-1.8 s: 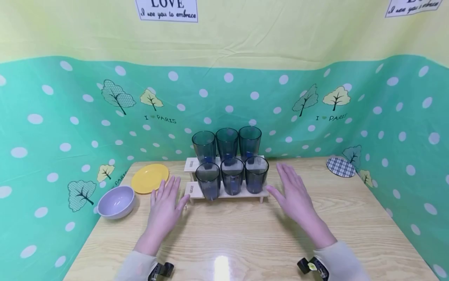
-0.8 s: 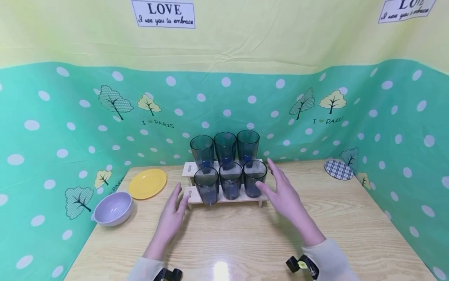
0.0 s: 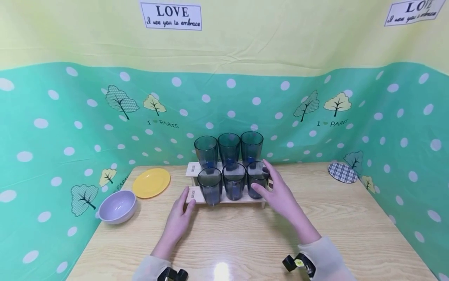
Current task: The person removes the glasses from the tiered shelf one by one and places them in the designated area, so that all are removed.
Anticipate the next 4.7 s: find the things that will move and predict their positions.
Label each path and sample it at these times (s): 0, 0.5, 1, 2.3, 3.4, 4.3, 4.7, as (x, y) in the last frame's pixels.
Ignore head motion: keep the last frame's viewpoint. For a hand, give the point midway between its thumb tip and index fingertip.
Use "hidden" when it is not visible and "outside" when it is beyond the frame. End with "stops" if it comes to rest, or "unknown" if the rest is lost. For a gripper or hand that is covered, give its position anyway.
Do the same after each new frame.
smoky gray glass: (257, 180) (257, 180) (258, 180) (268, 178) (285, 172) (285, 170) (282, 170)
right hand: (256, 172) (256, 171) (255, 171) (268, 168) (287, 162) (286, 160) (283, 161)

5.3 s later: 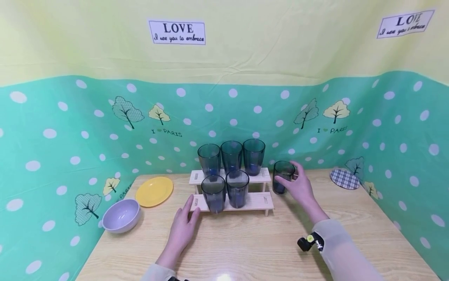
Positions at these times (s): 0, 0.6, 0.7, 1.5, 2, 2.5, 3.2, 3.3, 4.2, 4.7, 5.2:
right hand: (283, 169) (283, 170) (282, 170) (288, 169) (280, 171) (259, 179) (237, 187) stops

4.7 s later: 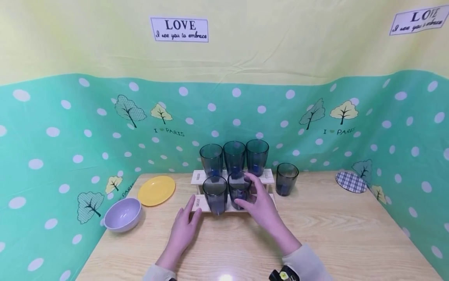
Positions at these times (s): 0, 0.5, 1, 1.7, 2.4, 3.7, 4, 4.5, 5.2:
smoky gray glass: (239, 191) (242, 191) (247, 192) (278, 191) (305, 185) (315, 178) (312, 179) (309, 180) (308, 179)
right hand: (238, 188) (240, 188) (245, 189) (278, 186) (305, 180) (318, 171) (315, 172) (311, 173) (309, 174)

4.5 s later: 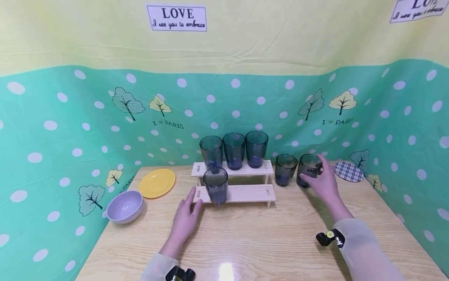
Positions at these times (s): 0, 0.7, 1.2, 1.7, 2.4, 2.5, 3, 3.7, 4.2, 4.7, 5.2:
right hand: (310, 164) (308, 165) (307, 165) (311, 164) (302, 159) (299, 159) (269, 163) (233, 172) (219, 177) (215, 181) (215, 181)

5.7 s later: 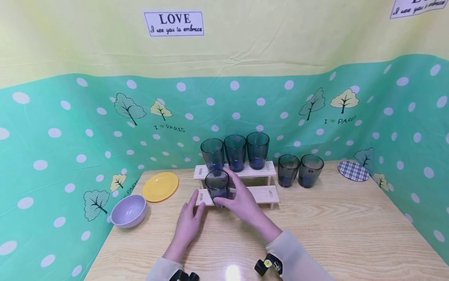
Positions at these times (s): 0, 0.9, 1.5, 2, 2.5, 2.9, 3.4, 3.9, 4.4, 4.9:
smoky gray glass: (217, 189) (228, 190) (246, 190) (267, 190) (293, 187) (313, 185) (340, 179) (346, 175) (342, 175) (336, 173)
right hand: (216, 184) (227, 186) (245, 185) (267, 185) (294, 180) (316, 177) (344, 171) (351, 167) (347, 166) (340, 165)

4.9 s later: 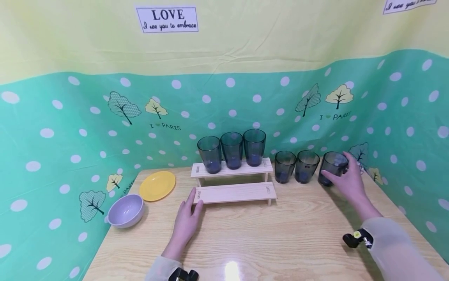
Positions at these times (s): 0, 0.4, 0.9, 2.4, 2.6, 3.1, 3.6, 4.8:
right hand: (336, 161) (332, 162) (332, 162) (327, 150) (319, 148) (297, 144) (277, 140) (252, 137)

